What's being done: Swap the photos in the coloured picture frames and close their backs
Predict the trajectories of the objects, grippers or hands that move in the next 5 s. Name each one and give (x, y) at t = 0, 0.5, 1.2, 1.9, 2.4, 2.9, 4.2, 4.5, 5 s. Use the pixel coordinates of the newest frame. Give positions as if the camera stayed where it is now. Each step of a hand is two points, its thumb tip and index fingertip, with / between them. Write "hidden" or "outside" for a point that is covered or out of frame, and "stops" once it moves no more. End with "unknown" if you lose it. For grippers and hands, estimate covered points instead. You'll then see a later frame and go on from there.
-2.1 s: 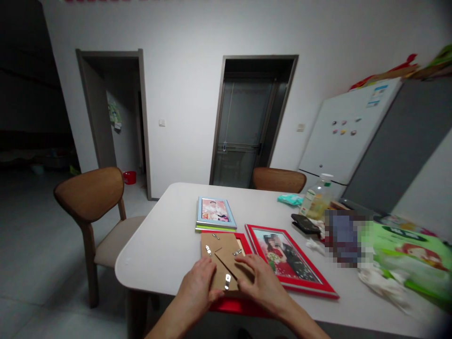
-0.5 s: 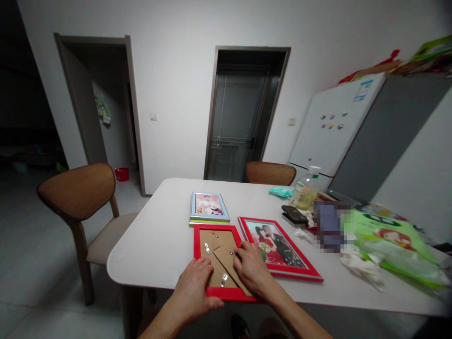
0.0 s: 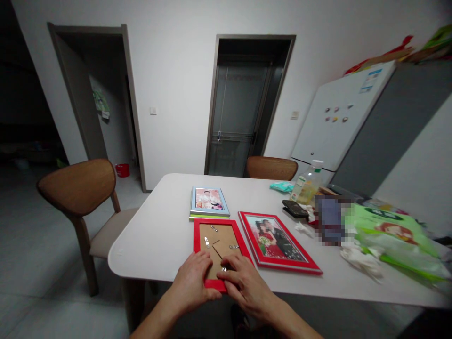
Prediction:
red picture frame: (220, 252) (220, 252) (220, 252) (220, 252) (224, 255) (225, 229) (268, 234) (274, 236) (274, 236)
brown backing board of red frame: (220, 250) (220, 250) (220, 250) (220, 250) (222, 253) (225, 222) hidden hidden hidden
left hand: (219, 300)/(214, 263) (219, 303)/(214, 265) (218, 304)/(215, 270) (218, 305)/(212, 270) (232, 308)/(229, 274) (229, 256)/(228, 253) (243, 254)/(236, 234) (211, 237)/(207, 224) (205, 223)/(205, 226)
right hand: (227, 281)/(217, 281) (219, 254)/(211, 252) (214, 249)/(204, 246) (215, 225)/(216, 228) (228, 226)/(224, 227) (226, 241)/(216, 239) (278, 229)/(273, 222) (218, 219)/(213, 210) (213, 227)/(209, 220)

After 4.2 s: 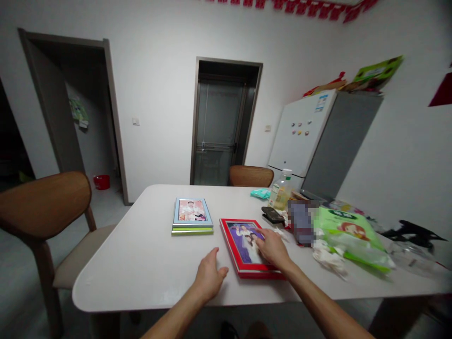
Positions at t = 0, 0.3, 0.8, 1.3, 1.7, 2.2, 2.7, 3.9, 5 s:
light blue picture frame: (191, 211) (191, 211) (190, 221) (204, 229) (200, 267) (196, 271) stops
pink portrait photo with cream paper back: (191, 210) (191, 210) (190, 220) hidden hidden hidden hidden hidden hidden
left hand: (225, 268)/(218, 248) (194, 252)/(189, 239) (186, 239)/(187, 241) (197, 259)/(199, 239) (209, 307)/(217, 293) (203, 319)/(212, 299) (190, 325)/(181, 271) (185, 323)/(178, 271) (185, 326)/(181, 275)
right hand: (257, 239)/(253, 231) (200, 232)/(195, 223) (195, 241)/(191, 234) (215, 230)/(209, 220) (221, 264)/(214, 252) (221, 267)/(220, 253) (214, 262)/(208, 259) (179, 264)/(176, 266) (201, 290)/(190, 282)

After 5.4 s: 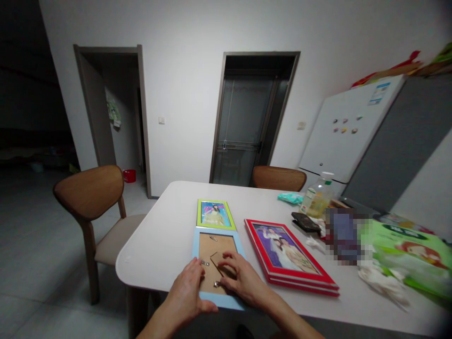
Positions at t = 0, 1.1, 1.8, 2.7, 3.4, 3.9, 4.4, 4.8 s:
brown backing board of blue frame: (220, 264) (175, 255) (174, 259) (168, 258) stops
pink portrait photo with cream paper back: hidden (223, 264) (222, 261) (186, 252) (191, 258) (195, 258) (205, 233) (225, 256)
left hand: (212, 313)/(207, 268) (168, 253)/(164, 240) (178, 258)/(178, 241) (173, 259)/(171, 252) (187, 272)/(185, 262) (200, 278)/(198, 261) (200, 244)/(201, 232) (204, 264)/(199, 245)
right hand: (223, 279)/(218, 268) (237, 257)/(237, 246) (242, 254)/(244, 234) (244, 257)/(241, 243) (223, 257)/(219, 246) (211, 257)/(208, 240) (215, 241)/(217, 231) (239, 248)/(238, 233)

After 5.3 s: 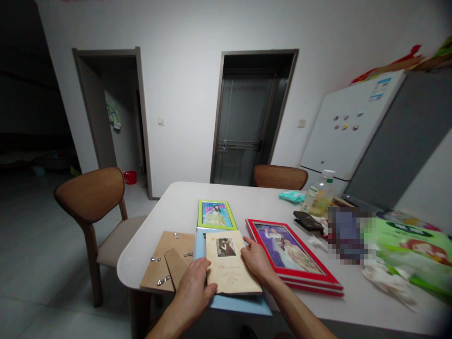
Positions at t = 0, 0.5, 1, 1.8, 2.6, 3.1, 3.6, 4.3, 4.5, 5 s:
brown backing board of blue frame: (171, 261) (171, 261) (173, 261) (210, 259) (223, 264) stops
left hand: (212, 284)/(210, 262) (214, 290)/(212, 267) (162, 294)/(163, 264) (206, 293)/(204, 263) (222, 311)/(215, 277) (221, 321)/(214, 280) (220, 321)/(214, 281) (218, 321)/(214, 290) stops
right hand: (243, 249)/(239, 236) (236, 251)/(233, 239) (203, 264)/(200, 252) (231, 287)/(218, 262) (240, 274)/(234, 261) (241, 263)/(237, 261) (239, 262)/(234, 259) (211, 266)/(206, 268) (217, 243)/(213, 244) (216, 235)/(218, 236)

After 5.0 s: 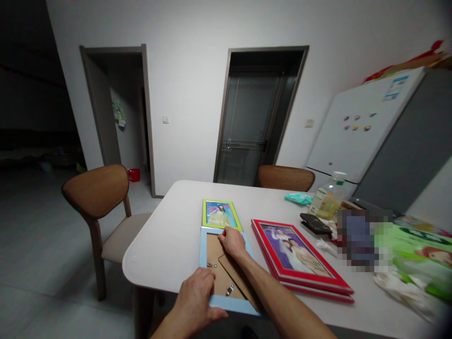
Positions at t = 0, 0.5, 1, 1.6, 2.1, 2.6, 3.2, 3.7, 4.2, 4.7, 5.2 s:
light blue picture frame: (230, 268) (230, 268) (230, 268) (236, 251) (288, 236) (298, 246) stops
brown backing board of blue frame: (228, 266) (228, 266) (228, 266) (236, 249) hidden hidden hidden hidden hidden hidden hidden
pink portrait photo with cream paper back: hidden hidden hidden hidden (287, 234) (298, 245) stops
lime green picture frame: (220, 215) (220, 215) (220, 215) (220, 215) (220, 215) (220, 215) (221, 215) (223, 253) (218, 231) (207, 242) (220, 252)
brown backing board of green frame: hidden hidden hidden hidden hidden hidden hidden hidden hidden (207, 241) (219, 251)
left hand: (224, 323)/(217, 292) (224, 323)/(216, 295) (223, 318)/(217, 293) (243, 289)/(246, 278) (281, 256)/(265, 229) (279, 266)/(271, 246) (231, 241)/(225, 229) (243, 314)/(241, 287) (221, 254)/(216, 234) (192, 263)/(184, 245) (199, 278)/(196, 259)
right hand: (221, 235)/(223, 236) (227, 285)/(223, 284) (238, 294)/(227, 296) (263, 257)/(255, 249) (304, 244)/(301, 232) (319, 246)/(313, 239) (236, 245)/(229, 233) (246, 254)/(244, 241) (236, 249)/(230, 235) (217, 280)/(211, 261) (228, 293)/(219, 275)

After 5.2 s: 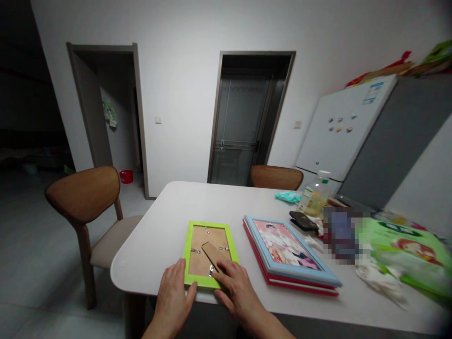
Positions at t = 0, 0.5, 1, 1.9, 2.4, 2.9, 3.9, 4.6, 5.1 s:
lime green picture frame: (210, 253) (213, 256) (213, 256) (213, 256) (213, 256) (213, 256) (213, 256) (218, 259) (220, 259)
brown backing board of green frame: (210, 251) (212, 253) (212, 253) (212, 253) (212, 253) (212, 253) (216, 252) (171, 249) (174, 257)
left hand: (191, 281)/(187, 261) (200, 285)/(200, 274) (200, 286)/(198, 266) (200, 288)/(199, 266) (201, 290)/(202, 271) (198, 288)/(201, 267) (201, 287)/(202, 259) (157, 251)/(156, 245) (163, 259)/(164, 246)
right hand: (219, 294)/(211, 277) (212, 272)/(208, 274) (209, 266)/(207, 267) (207, 236)/(206, 236) (206, 238)/(204, 235) (227, 249)/(220, 246) (224, 262)/(219, 246) (236, 261)/(235, 247) (240, 254)/(240, 235)

